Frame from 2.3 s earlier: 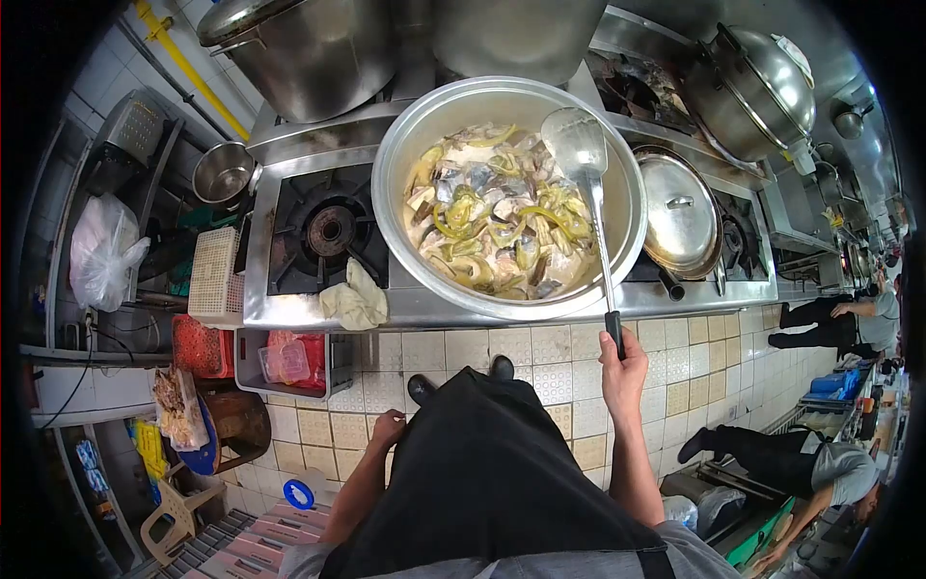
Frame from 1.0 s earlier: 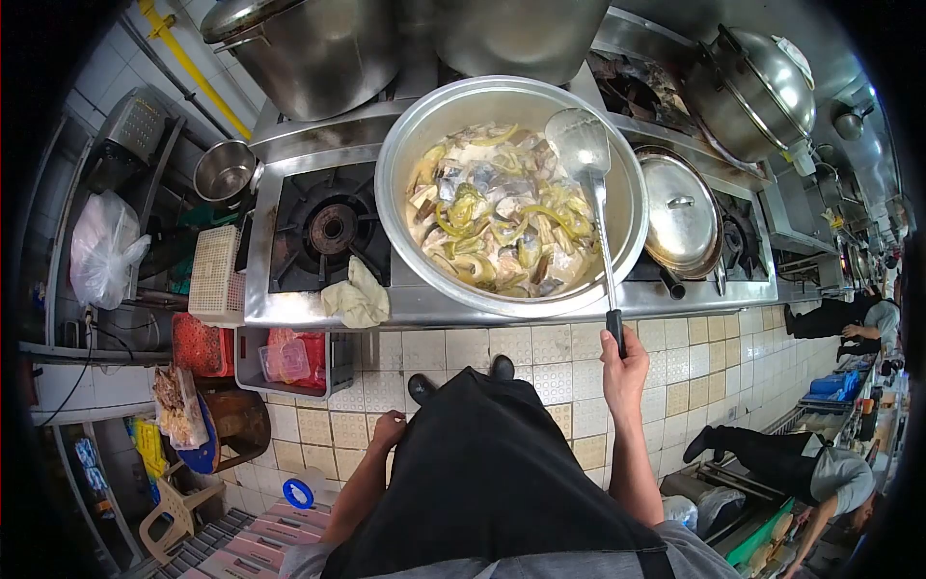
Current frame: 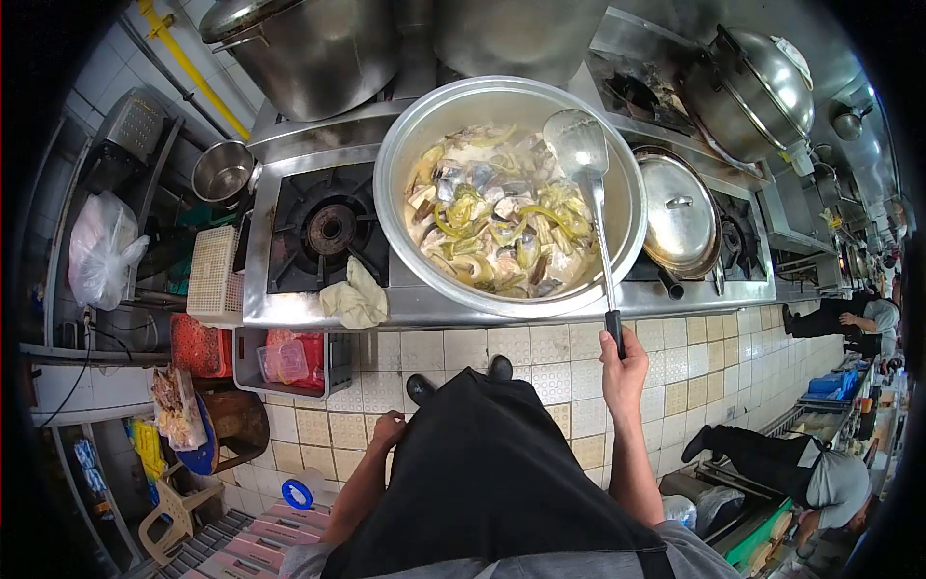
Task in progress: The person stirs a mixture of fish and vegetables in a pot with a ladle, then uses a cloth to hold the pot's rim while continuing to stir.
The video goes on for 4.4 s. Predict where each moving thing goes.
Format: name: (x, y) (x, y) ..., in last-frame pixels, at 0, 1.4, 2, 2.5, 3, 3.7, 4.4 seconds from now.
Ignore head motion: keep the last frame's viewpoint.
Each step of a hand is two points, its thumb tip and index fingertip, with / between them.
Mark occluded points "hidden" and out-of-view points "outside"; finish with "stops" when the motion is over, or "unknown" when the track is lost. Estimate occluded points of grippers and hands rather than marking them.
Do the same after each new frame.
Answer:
long metal ladle with black handle: (599, 229) (572, 179) (552, 147) (552, 144) (550, 136) (548, 145) (539, 133)
right hand: (605, 333)/(605, 333) (637, 242)/(636, 230) (622, 164)/(616, 157) (625, 155)/(619, 153) (637, 149)/(631, 145) (620, 157)/(616, 154) (620, 144)/(614, 142)

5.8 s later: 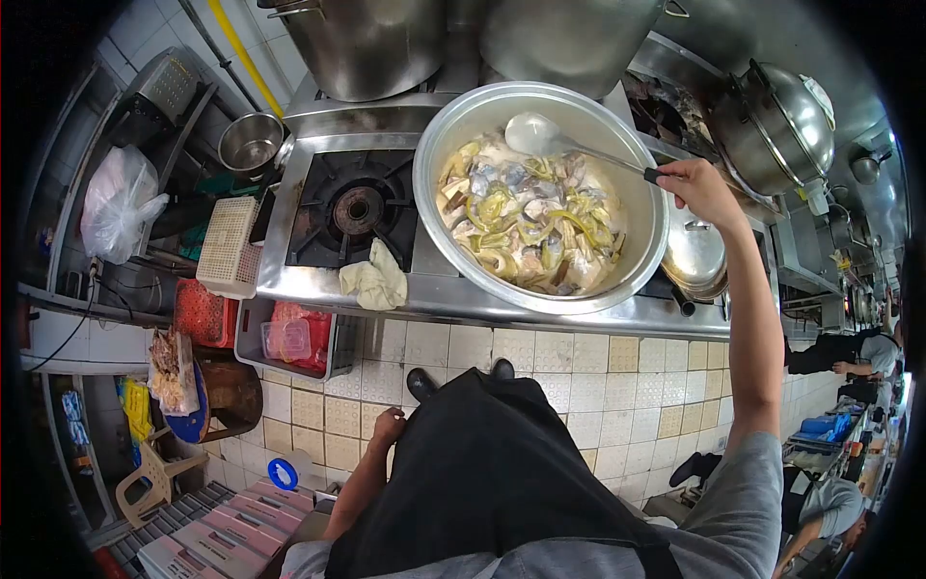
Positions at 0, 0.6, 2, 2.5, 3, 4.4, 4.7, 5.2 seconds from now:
long metal ladle with black handle: (593, 152) (588, 161) (591, 159) (576, 160) (576, 151) (660, 195) (675, 188) (577, 157)
left hand: (403, 420)/(403, 415) (402, 426)/(400, 421) (394, 442)/(393, 437) (392, 427)/(389, 420) (364, 406)/(366, 403) (384, 392)/(386, 389) (384, 384)/(387, 380) (384, 397)/(387, 396)
right hand: (660, 182)/(657, 176) (657, 182)/(652, 182) (650, 180)/(648, 179) (654, 185)/(649, 185) (643, 192)/(646, 184) (723, 236)/(721, 235) (738, 244)/(742, 227) (643, 186)/(644, 179)

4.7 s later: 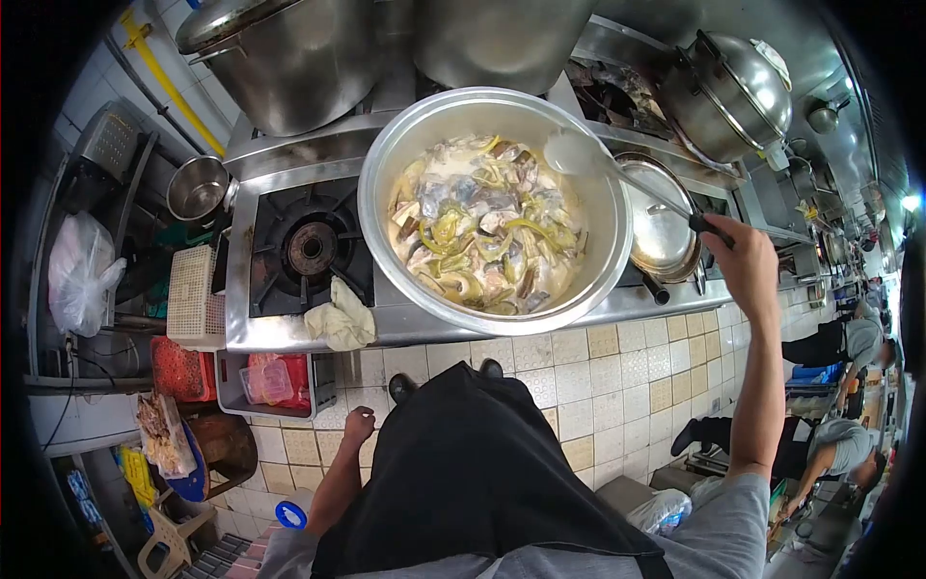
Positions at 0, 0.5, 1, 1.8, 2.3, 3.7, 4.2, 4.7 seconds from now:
long metal ladle with black handle: (637, 185) (527, 166) (528, 166) (600, 247) (565, 176) (582, 232) (550, 171) (529, 161)
left hand: (370, 416)/(372, 412) (373, 430)/(375, 427) (381, 435)/(379, 433) (379, 421)/(380, 419) (379, 419)/(380, 415) (379, 425)/(379, 421) (378, 419)/(380, 414) (387, 440)/(385, 439)
right hand: (709, 236)/(712, 217) (602, 187)/(602, 178) (607, 185)/(605, 179) (694, 285)/(688, 271) (641, 218)/(644, 206) (674, 265)/(671, 254) (621, 206)/(622, 197) (605, 179)/(604, 176)

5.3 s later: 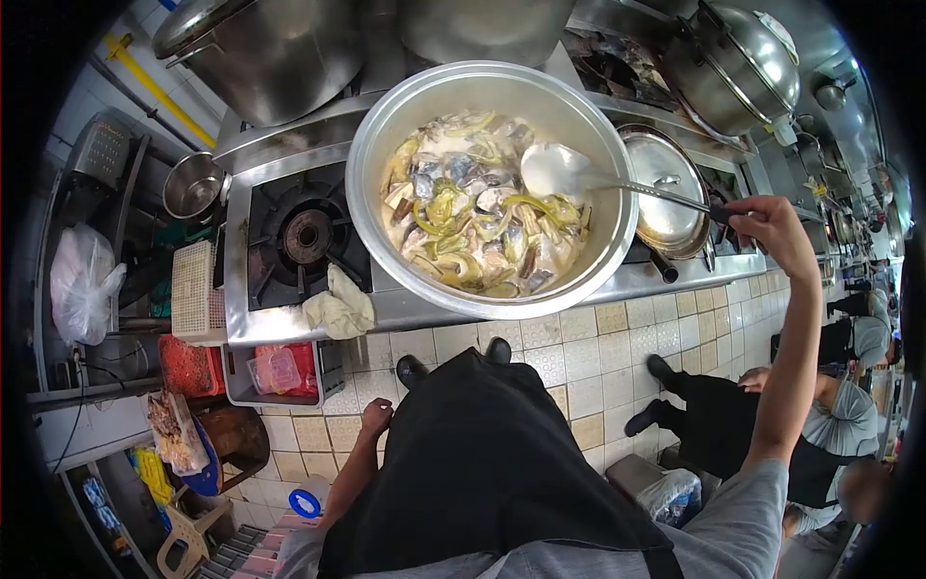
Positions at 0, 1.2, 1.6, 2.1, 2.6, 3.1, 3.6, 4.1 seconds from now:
long metal ladle with black handle: (631, 185) (525, 128) (564, 147) (622, 223) (549, 136) (524, 135) (561, 164) (580, 231)
right hand: (735, 224)/(728, 213) (610, 138)/(608, 134) (667, 167)/(660, 165) (734, 249)/(727, 228) (638, 163)/(638, 155) (609, 145)/(606, 142) (669, 183)/(663, 179) (692, 261)/(684, 244)

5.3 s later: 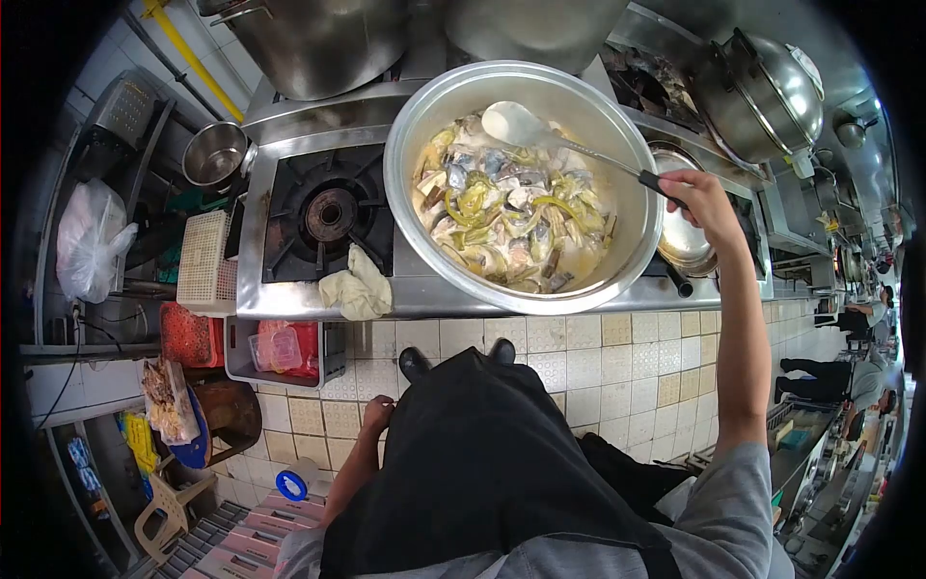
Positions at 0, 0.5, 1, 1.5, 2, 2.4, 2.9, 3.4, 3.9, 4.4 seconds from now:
long metal ladle with black handle: (584, 151) (645, 173) (607, 153) (568, 142) (610, 194) (629, 222) (586, 216) (595, 209) (593, 211) (586, 220)
pale yellow-green cloth: (356, 287) (356, 287) (356, 287) (356, 287) (356, 287) (356, 287) (356, 287) (355, 288) (346, 283) (337, 259)
left hand: (392, 406)/(392, 401) (391, 397)/(392, 392) (391, 395)/(392, 390) (395, 409)/(394, 403) (393, 402)/(393, 399) (391, 391)/(392, 386) (388, 397)/(389, 392) (346, 297)/(340, 303) (328, 295)/(335, 296) (279, 264)/(316, 223)
right hand: (663, 183)/(659, 181) (720, 229)/(718, 220) (681, 199)/(679, 189) (637, 164)/(636, 161) (685, 234)/(674, 235) (691, 282)/(678, 284) (612, 320)/(614, 312) (612, 316)/(616, 304) (610, 318)/(615, 304) (602, 327)/(610, 315)

